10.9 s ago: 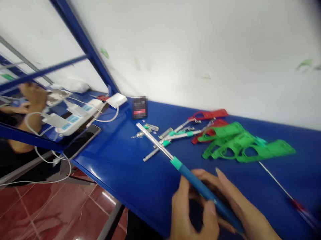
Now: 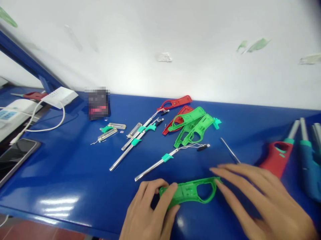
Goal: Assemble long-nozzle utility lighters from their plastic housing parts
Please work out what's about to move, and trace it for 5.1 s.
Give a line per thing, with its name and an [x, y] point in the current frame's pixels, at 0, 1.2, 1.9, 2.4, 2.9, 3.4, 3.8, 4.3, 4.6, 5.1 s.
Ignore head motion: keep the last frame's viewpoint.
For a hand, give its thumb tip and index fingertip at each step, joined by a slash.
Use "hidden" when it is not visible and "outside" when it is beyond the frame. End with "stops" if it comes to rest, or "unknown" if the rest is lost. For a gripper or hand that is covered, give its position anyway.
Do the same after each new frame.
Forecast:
green lighter housing half: [199, 130] hidden [204, 217] [200, 202] stops
green lighter housing half: [190, 192] [204, 151] stops
metal nozzle tube with teal collar and igniter wires: [165, 159] [164, 158] [158, 184] [156, 212] [149, 190] [146, 197] [147, 210] [147, 211] [147, 209] [146, 204]
left hand: [169, 199]/[178, 184] [160, 168]/[163, 155] [147, 185]/[155, 183] [144, 205]/[158, 203] [146, 200]/[153, 181] [149, 200]/[158, 197] [142, 217]/[165, 207] [132, 224]/[165, 205] [135, 221]/[165, 202] [167, 204]/[182, 199]

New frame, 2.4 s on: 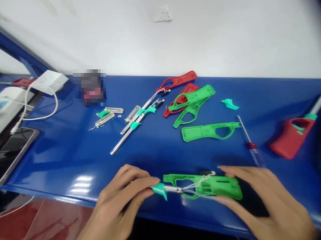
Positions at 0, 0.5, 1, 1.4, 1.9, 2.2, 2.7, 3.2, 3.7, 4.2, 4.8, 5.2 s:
metal nozzle tube with teal collar and igniter wires: [159, 189] [150, 171] [148, 177] [150, 188] [150, 189] [150, 187] [149, 183] [149, 174] [149, 173] [148, 171] [148, 172] [152, 170]
left hand: [145, 184]/[160, 183] [148, 180]/[154, 162] [150, 180]/[160, 177] [145, 194]/[167, 186] [135, 200]/[167, 184] [139, 198]/[166, 181] [169, 183]/[183, 178] [165, 179]/[183, 176] [166, 178]/[183, 175] [170, 174]/[183, 172] [169, 175]/[183, 173] [172, 177]/[183, 174]
right hand: [218, 195]/[220, 171] [213, 188]/[207, 164] [222, 182]/[214, 180] [228, 192]/[218, 189] [213, 197]/[207, 182] [214, 193]/[209, 180] [219, 184]/[213, 183] [218, 184]/[213, 181] [217, 183]/[214, 181] [213, 181]/[211, 181] [217, 184]/[209, 178] unknown

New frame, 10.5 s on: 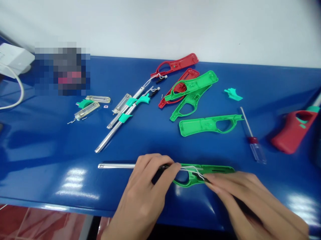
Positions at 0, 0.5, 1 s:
left hand: [165, 174]/[181, 166] [169, 175]/[182, 166] [158, 171]/[180, 163]
right hand: [218, 184]/[208, 185] [217, 181]/[204, 179] [209, 180]/[203, 174]

